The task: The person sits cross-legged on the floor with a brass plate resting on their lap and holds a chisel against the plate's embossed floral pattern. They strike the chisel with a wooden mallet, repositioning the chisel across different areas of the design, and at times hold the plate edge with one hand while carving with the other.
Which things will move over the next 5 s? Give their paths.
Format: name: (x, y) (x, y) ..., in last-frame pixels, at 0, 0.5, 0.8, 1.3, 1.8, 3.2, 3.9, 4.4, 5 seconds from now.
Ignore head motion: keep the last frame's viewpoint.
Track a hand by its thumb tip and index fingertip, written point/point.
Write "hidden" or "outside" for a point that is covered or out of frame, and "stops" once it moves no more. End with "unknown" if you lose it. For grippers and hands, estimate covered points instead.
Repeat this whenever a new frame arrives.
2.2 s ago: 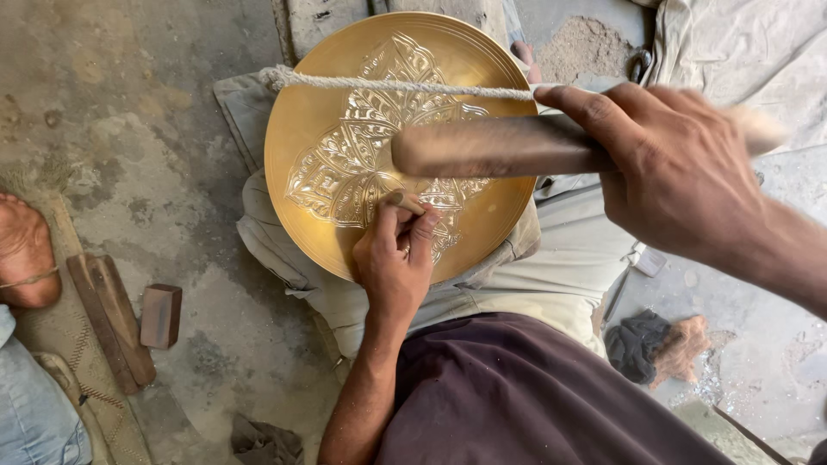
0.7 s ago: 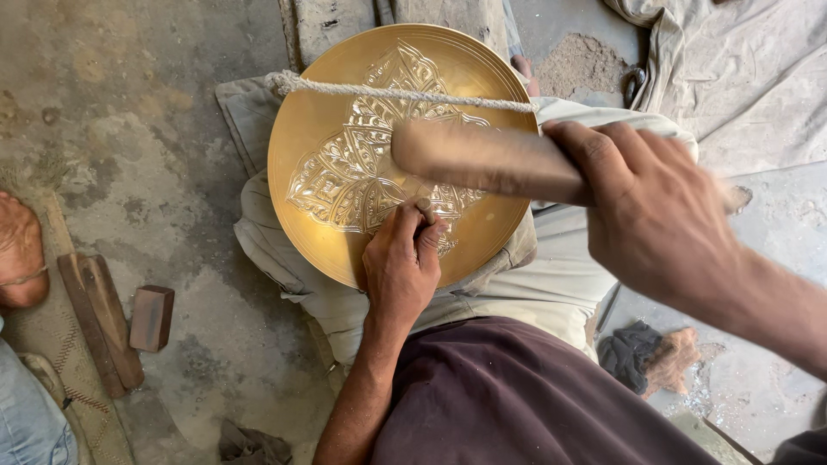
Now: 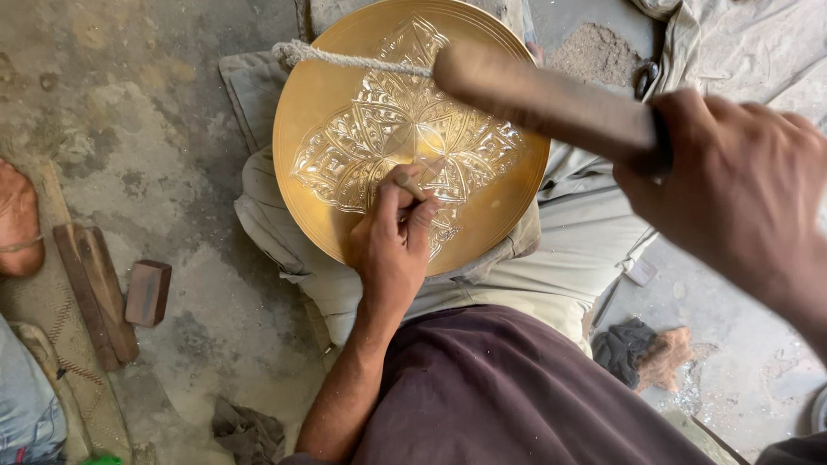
long wooden mallet stick: (607, 124) (531, 139) (486, 119) (472, 117) (526, 144) (510, 152) (506, 94) (498, 110) (487, 145)
small engraving chisel: (412, 187) (425, 197) (420, 188) (419, 188) (416, 203) (424, 202) (418, 191) stops
left hand: (436, 205)/(417, 182) (444, 199)/(427, 196) (441, 197)/(424, 194) (440, 198)/(423, 193) (439, 202)/(425, 196) stops
right hand: (634, 156)/(670, 125) (534, 137)/(535, 110) (538, 137)/(538, 97) (519, 153)/(522, 118) (527, 139)/(530, 119) (527, 130)/(518, 117) (515, 142)/(526, 107) (516, 160)/(523, 124) (519, 172)/(529, 141)

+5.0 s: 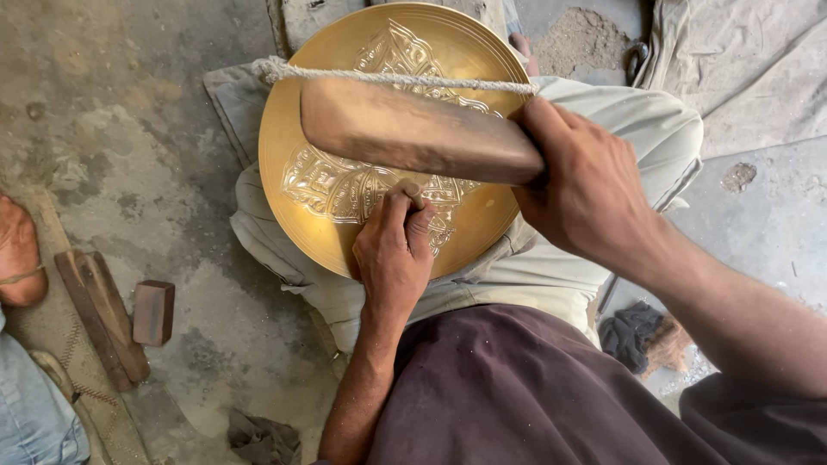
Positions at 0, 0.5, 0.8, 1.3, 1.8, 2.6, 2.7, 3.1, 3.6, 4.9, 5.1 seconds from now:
long wooden mallet stick: (478, 145) (531, 172) (517, 131) (427, 113) (441, 133) (447, 139) (487, 154) (453, 138) (461, 157) (452, 153) (502, 146)
small engraving chisel: (415, 195) (416, 205) (400, 187) (393, 188) (397, 188) (403, 192) (408, 201) (406, 192) (410, 201) (410, 197) (411, 193)
right hand: (512, 169)/(520, 137) (540, 160)/(558, 150) (527, 199)/(561, 153) (476, 176)/(474, 94) (505, 146)/(486, 92) (507, 163)/(481, 109) (512, 141)/(491, 125) (514, 151)/(491, 114) (517, 152)/(498, 117) (517, 154)/(486, 107) (526, 134)/(508, 113)

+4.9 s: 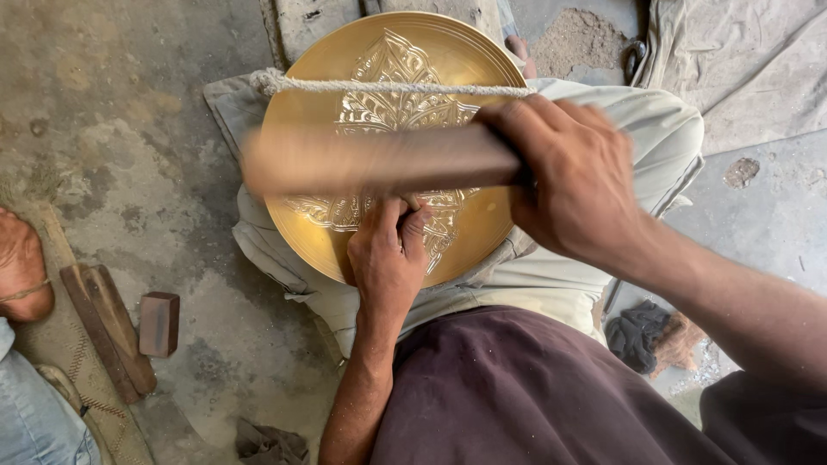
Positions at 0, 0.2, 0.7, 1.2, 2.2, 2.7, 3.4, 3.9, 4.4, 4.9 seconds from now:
long wooden mallet stick: (452, 158) (502, 149) (498, 160) (495, 163) (461, 170) (495, 164) (438, 126) (453, 113) (442, 108) (448, 137)
small engraving chisel: (411, 201) (412, 198) (410, 209) (407, 206) (403, 209) (375, 192) (403, 187) stops
left hand: (430, 204)/(414, 205) (433, 206)/(414, 197) (425, 206)/(413, 202) (425, 205)/(415, 202) (419, 206)/(410, 198) (403, 199)/(389, 191) (425, 196)/(408, 193) stops
right hand: (517, 157)/(485, 111) (526, 136)/(507, 116) (511, 146)/(499, 129) (523, 158)/(515, 139) (517, 165)/(504, 132) (535, 195)/(539, 150) (498, 146)/(503, 102) (495, 154)/(503, 110) (487, 154)/(495, 111) (501, 138)/(492, 108)

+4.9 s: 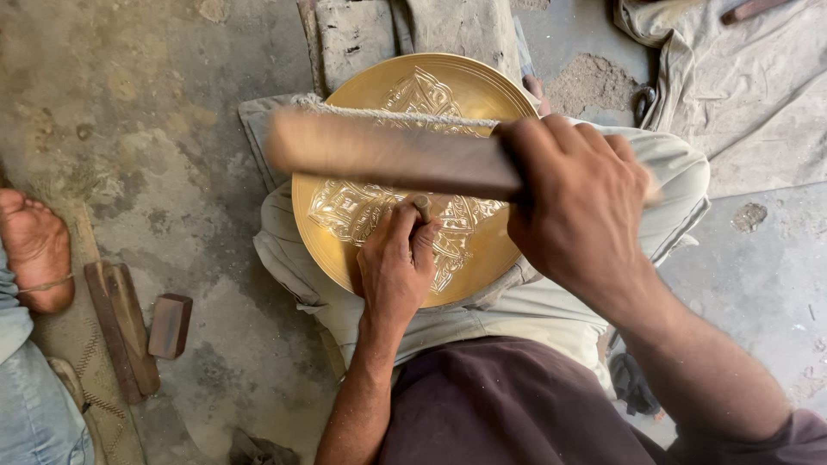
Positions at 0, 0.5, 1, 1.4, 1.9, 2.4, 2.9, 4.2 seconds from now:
long wooden mallet stick: (465, 164) (484, 182) (493, 155) (500, 125) (443, 153) (480, 172) (508, 189) (683, 231)
small engraving chisel: (423, 208) (421, 214) (396, 206) (410, 196) (406, 201) (410, 206) (414, 209) (380, 282)
left hand: (437, 218)/(425, 211) (438, 219)/(424, 216) (419, 215)/(408, 203) (432, 208)/(416, 201) (428, 207)/(415, 208) (429, 209)/(415, 207) (430, 207)/(421, 206) (410, 286)/(380, 265)
right hand: (515, 168)/(508, 140) (516, 178)/(509, 161) (514, 201)/(528, 158) (515, 173)/(545, 125) (510, 160)/(503, 122) (512, 168)/(502, 148) (538, 189)/(538, 175) (641, 238)/(636, 233)

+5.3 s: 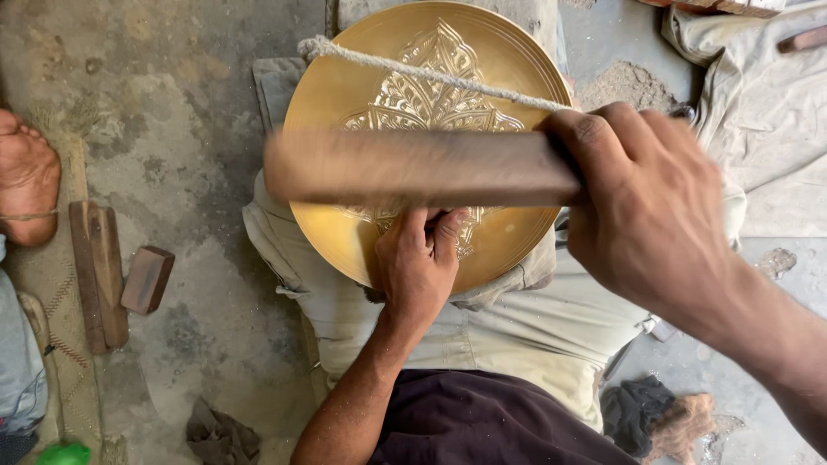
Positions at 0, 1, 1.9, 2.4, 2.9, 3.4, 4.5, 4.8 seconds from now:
long wooden mallet stick: (510, 168) (570, 172) (502, 153) (497, 193) (461, 182) (423, 215) (468, 190) (463, 186)
small engraving chisel: (433, 217) (434, 211) (415, 217) (425, 252) (424, 241) hidden hidden hidden
left hand: (464, 210)/(448, 205) (459, 209)/(444, 204) (449, 210)/(428, 213) (450, 224)/(432, 232) (444, 222)/(431, 227) (445, 232)/(437, 232) (456, 222)/(438, 232) (451, 223)/(439, 221)
right hand: (581, 159)/(563, 110) (578, 153)/(559, 129) (564, 137)/(544, 94) (514, 161)/(489, 137) (535, 147)/(500, 114) (503, 195)/(472, 152) (538, 179)/(508, 133) (530, 172)/(506, 128)

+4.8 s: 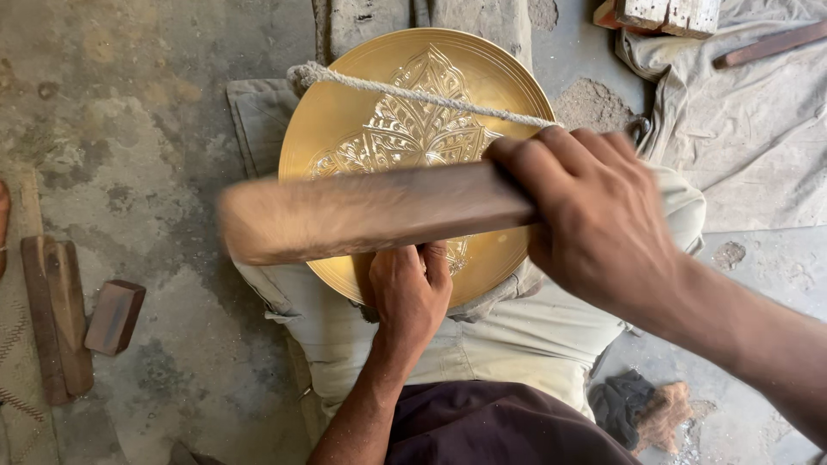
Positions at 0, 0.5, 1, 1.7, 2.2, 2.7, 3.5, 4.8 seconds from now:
long wooden mallet stick: (459, 200) (460, 198) (451, 199) (463, 206) (473, 168) (479, 161) (466, 148) (700, 267)
small engraving chisel: hidden hidden hidden hidden (425, 222) (416, 218) (422, 213) (342, 282)
left hand: (441, 236)/(428, 235) (441, 236)/(426, 240) (440, 238)/(422, 239) (434, 239)/(423, 240) (445, 220)/(430, 219) (441, 223)/(429, 224) (446, 218)/(433, 215) (374, 291)/(357, 267)
right hand: (521, 183)/(497, 143) (532, 183)/(501, 152) (526, 180)/(497, 159) (527, 182)/(500, 165) (544, 180)/(531, 123) (541, 166)/(528, 113) (545, 159)/(515, 116) (639, 283)/(647, 273)

